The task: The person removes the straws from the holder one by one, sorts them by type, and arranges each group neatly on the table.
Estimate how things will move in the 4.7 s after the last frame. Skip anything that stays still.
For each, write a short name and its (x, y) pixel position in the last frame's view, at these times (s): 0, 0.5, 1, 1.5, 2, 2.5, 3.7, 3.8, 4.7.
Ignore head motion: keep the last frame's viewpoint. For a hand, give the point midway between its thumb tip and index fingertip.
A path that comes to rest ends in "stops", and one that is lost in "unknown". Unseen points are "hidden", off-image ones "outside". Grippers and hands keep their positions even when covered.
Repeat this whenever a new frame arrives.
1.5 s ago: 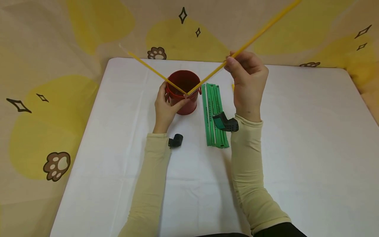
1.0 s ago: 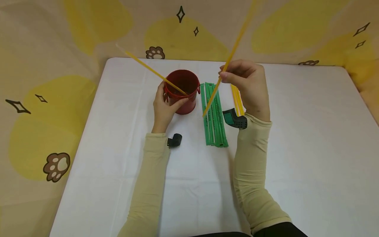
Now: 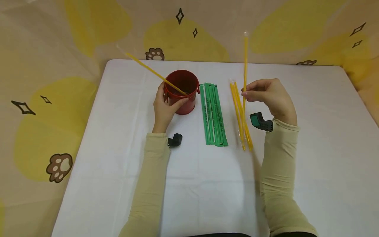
yellow wrapped straw: (245, 90) (254, 100) (253, 110) (251, 113) (249, 114) (249, 116) stops
right hand: (241, 93) (251, 102) (250, 107) (247, 111) (244, 112) (244, 111) (246, 109) (246, 108) (237, 99)

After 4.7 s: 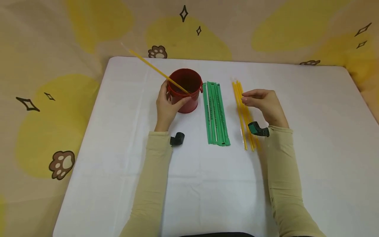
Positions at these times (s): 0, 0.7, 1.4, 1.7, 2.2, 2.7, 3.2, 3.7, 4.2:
yellow wrapped straw: (156, 69) (156, 69) (156, 69) (156, 69) (156, 69) (156, 69) (160, 81) (160, 77) (169, 64)
right hand: (240, 98) (218, 90) (200, 81) (188, 74) (172, 71) (165, 75) (161, 84) (162, 83) (169, 75)

